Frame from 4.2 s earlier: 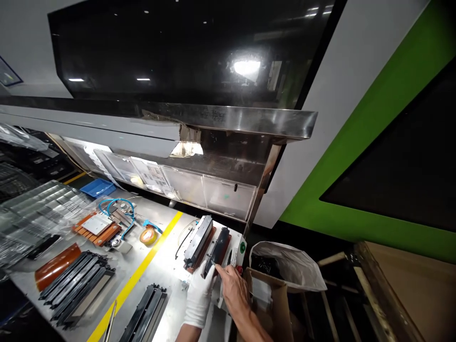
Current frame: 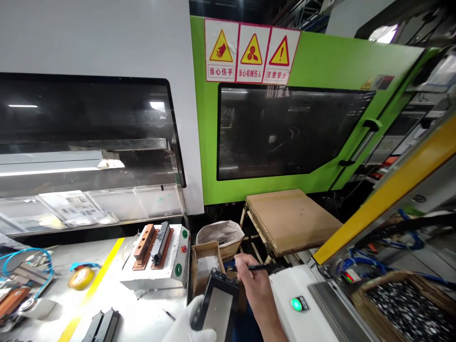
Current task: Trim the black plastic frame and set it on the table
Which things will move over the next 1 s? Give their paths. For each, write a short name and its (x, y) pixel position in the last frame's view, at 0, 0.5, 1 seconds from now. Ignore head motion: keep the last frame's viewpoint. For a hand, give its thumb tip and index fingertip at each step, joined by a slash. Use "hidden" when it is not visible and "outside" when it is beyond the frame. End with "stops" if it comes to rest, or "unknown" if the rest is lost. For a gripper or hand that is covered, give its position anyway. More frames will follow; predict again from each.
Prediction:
black-handled trimming knife: (253, 268) (262, 281) outside
right hand: (240, 259)/(236, 268) (239, 267)/(235, 270) outside

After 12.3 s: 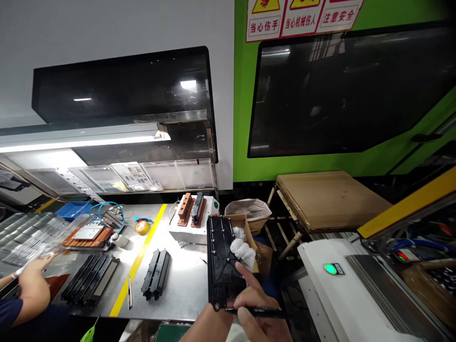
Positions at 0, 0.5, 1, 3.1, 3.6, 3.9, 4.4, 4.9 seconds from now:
black plastic frame: hidden (191, 276) (170, 270) hidden hidden hidden hidden hidden
black-handled trimming knife: (258, 312) hidden hidden (209, 213) stops

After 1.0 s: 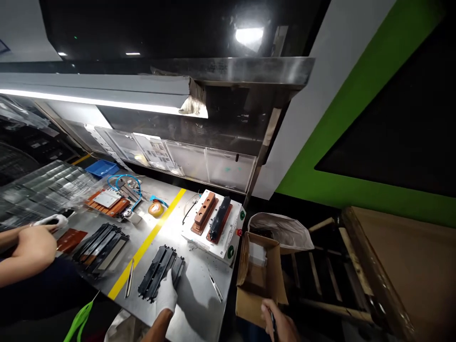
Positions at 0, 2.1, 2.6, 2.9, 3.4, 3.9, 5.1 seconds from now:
left hand: (169, 283)/(171, 271) outside unknown

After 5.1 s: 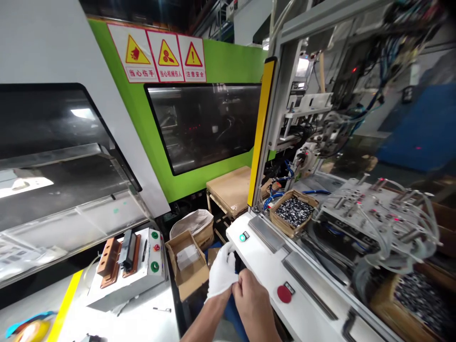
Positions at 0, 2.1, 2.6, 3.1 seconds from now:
left hand: (231, 254)/(231, 244) (229, 275)/(235, 279) (240, 281)/(235, 287) (229, 275)/(236, 279)
right hand: (243, 279)/(239, 287) (240, 298)/(228, 300) (234, 305)/(230, 310) (236, 287)/(229, 281)

